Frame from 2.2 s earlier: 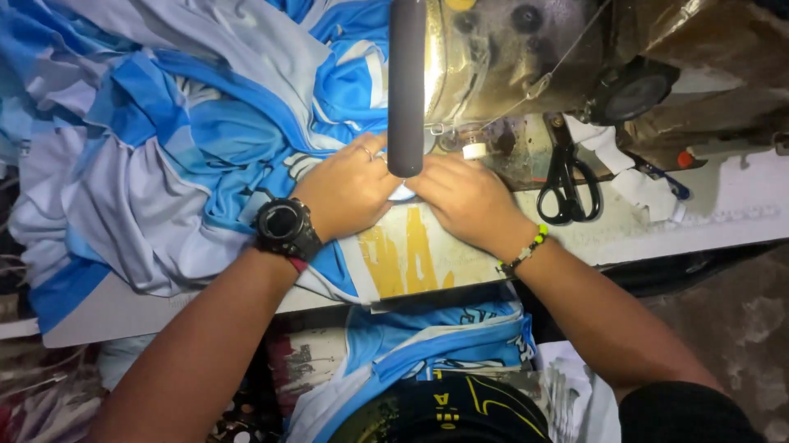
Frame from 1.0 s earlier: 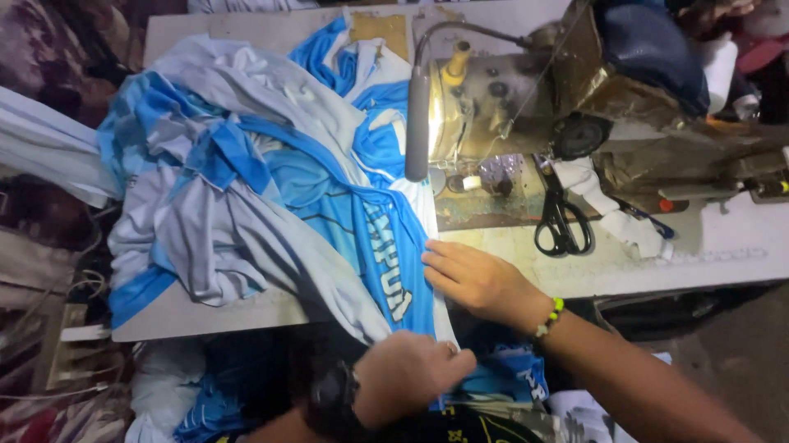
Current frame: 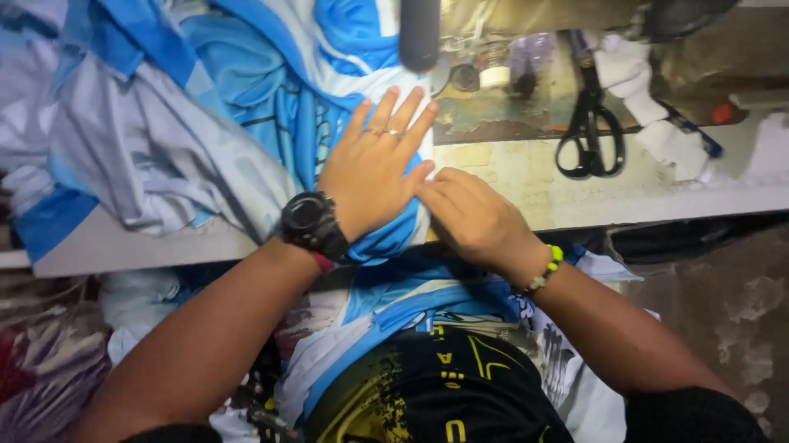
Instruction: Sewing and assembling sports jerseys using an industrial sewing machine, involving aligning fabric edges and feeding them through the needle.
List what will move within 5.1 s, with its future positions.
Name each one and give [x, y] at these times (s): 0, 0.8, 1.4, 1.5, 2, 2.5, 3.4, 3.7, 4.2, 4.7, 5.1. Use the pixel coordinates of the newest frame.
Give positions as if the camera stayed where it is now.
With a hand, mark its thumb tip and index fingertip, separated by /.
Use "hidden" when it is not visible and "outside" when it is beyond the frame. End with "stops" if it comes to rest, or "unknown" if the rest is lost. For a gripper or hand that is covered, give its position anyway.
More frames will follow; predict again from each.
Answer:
blue and white sports jersey: [265, 123] [271, 131] [269, 118] [266, 109] [254, 83] [276, 124] [277, 119] [275, 113] [273, 103] [274, 106] [271, 95]
left hand: [432, 163]/[435, 105] [432, 170]/[425, 125] [415, 161]/[424, 134] [417, 148]/[413, 126] [412, 77]/[412, 32] [437, 322]/[429, 320] [403, 126]/[411, 128] [438, 172]/[435, 113] [425, 174]/[433, 129] [420, 181]/[430, 142] [412, 154]/[437, 115]
right hand: [424, 203]/[413, 185] [431, 212]/[416, 197] [427, 184]/[419, 183] [428, 166]/[420, 170] [442, 104]/[417, 100] [443, 104]/[417, 101] [440, 246]/[430, 235] [448, 251]/[434, 240] [438, 221]/[427, 220] [433, 212]/[424, 196] [428, 185]/[421, 170]

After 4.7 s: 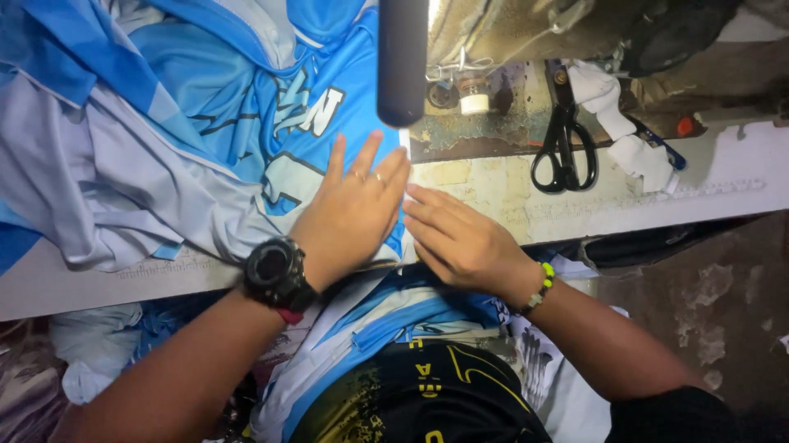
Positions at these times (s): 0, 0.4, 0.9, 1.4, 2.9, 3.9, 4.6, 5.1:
blue and white sports jersey: [240, 129] [236, 117] [227, 123] [232, 126] [238, 122] hidden [201, 33] [201, 33]
blue and white sports jersey: [388, 322] [388, 322] [388, 322] [369, 332] [371, 318] [361, 286] [338, 321] [225, 205]
left hand: [399, 201]/[408, 161] [390, 174]/[415, 134] [401, 179]/[402, 143] [412, 193]/[399, 151] [403, 201]/[412, 162] unknown
right hand: [413, 236]/[404, 220] [408, 208]/[400, 192] [383, 271]/[392, 230] [415, 273]/[421, 265] [400, 263]/[416, 237] [392, 148]/[395, 124] [465, 251]/[428, 238] [417, 324]/[421, 297]

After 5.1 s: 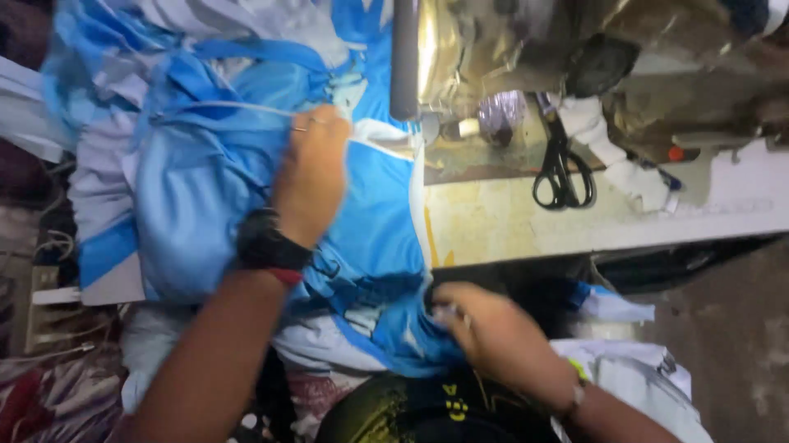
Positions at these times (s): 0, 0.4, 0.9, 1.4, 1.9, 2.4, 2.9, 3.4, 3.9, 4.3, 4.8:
blue and white sports jersey: [284, 209] [282, 216] [281, 215] [289, 217] [283, 213] [274, 202] [306, 215] [315, 223] [280, 205] [285, 202] [278, 205]
left hand: [329, 138]/[342, 141] [411, 196]/[413, 184] [419, 202]/[428, 169] [413, 182]/[422, 157] [417, 207]/[426, 180] [417, 187]/[425, 163] [411, 130]/[412, 103] [341, 357]/[342, 350] [302, 212]/[269, 212] [341, 265]/[314, 274] [392, 312]/[378, 314]
right hand: [436, 325]/[440, 303] [425, 267]/[442, 253] [460, 264]/[470, 257] [450, 255]/[434, 249] [435, 262]/[434, 258] [422, 233]/[423, 231] [426, 178]/[421, 182] [437, 171]/[418, 168] [426, 176]/[416, 178] [427, 174]/[423, 173] [435, 175]/[422, 176]

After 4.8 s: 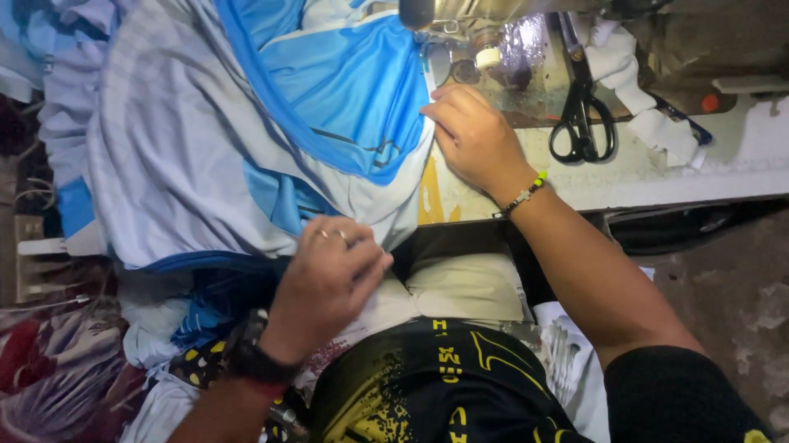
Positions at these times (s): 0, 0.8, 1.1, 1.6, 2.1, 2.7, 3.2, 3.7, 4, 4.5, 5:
blue and white sports jersey: [265, 141] [272, 150] [266, 134] [267, 140] [263, 121] [256, 117] [259, 114] [269, 126] [250, 138] [260, 125] [258, 129]
left hand: [390, 259]/[375, 261] [443, 269]/[418, 293] [388, 200]/[389, 209] [428, 176]/[434, 127] [422, 160]/[434, 119] [412, 137]/[431, 109] [406, 96]/[427, 63] [410, 182]/[402, 189] [436, 197]/[425, 204] [381, 185]/[392, 175] [419, 132]/[417, 108]
right hand: [439, 114]/[425, 114] [414, 174]/[416, 168] [431, 213]/[417, 202] [433, 212]/[422, 204] [427, 183]/[417, 179] [437, 139]/[419, 138] [441, 104]/[418, 102] [439, 97]/[416, 92] [436, 160]/[411, 148] [428, 198]/[414, 184] [426, 191]/[417, 182]

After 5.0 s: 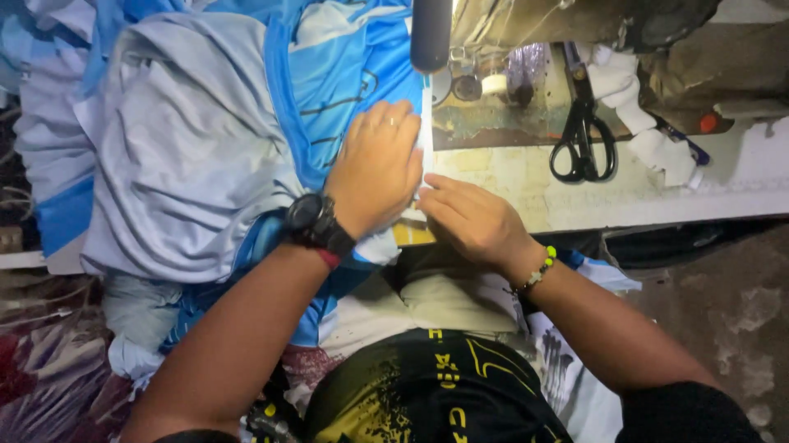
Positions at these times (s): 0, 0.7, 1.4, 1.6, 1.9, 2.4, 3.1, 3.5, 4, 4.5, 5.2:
blue and white sports jersey: [253, 148] [257, 139] [257, 135] [254, 132] [252, 133] [246, 132] [256, 161] [254, 159] [240, 165] [251, 162] [283, 139]
left hand: [421, 149]/[419, 124] [404, 164]/[432, 139] [399, 147]/[431, 129] [395, 130]/[435, 118] [394, 129]/[420, 126] [413, 99]/[421, 86] [519, 355]/[571, 311] [442, 230]/[402, 206] [369, 245]/[371, 252] [381, 272]/[362, 289] [422, 279]/[394, 298]
right hand: [428, 213]/[418, 203] [431, 207]/[422, 201] [430, 186]/[427, 175] [426, 174]/[427, 163] [420, 165]/[429, 156] [424, 127]/[428, 108] [421, 123]/[424, 113] [419, 130]/[424, 119] [418, 154]/[406, 137] [423, 157]/[417, 151] [439, 153]/[437, 168]

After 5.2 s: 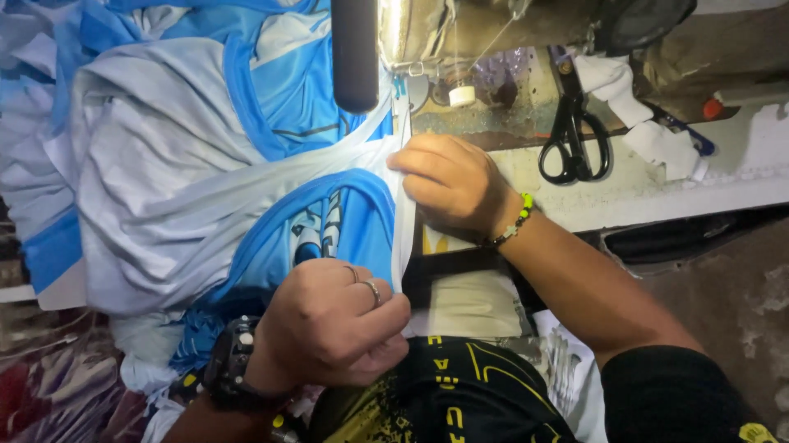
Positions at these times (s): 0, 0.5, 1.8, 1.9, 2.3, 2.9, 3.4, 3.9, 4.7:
blue and white sports jersey: [247, 178] [228, 186] [227, 173] [230, 169] [233, 173] [228, 172] [239, 182] [266, 209] [244, 199]
left hand: [398, 312]/[369, 333] [407, 223]/[387, 221] [372, 146]/[395, 131] [371, 147]/[396, 127] [396, 126]/[397, 136] [378, 129]/[380, 136] [374, 219]/[341, 189] [459, 400]/[448, 396] [400, 157]/[402, 146]
right hand: [412, 176]/[414, 188] [411, 189]/[399, 169] [396, 174]/[393, 172] [400, 169]/[395, 167] [413, 160]/[405, 156] [406, 148]/[400, 145] [413, 126]/[398, 128] [410, 167]/[392, 162] [424, 251]/[395, 234]

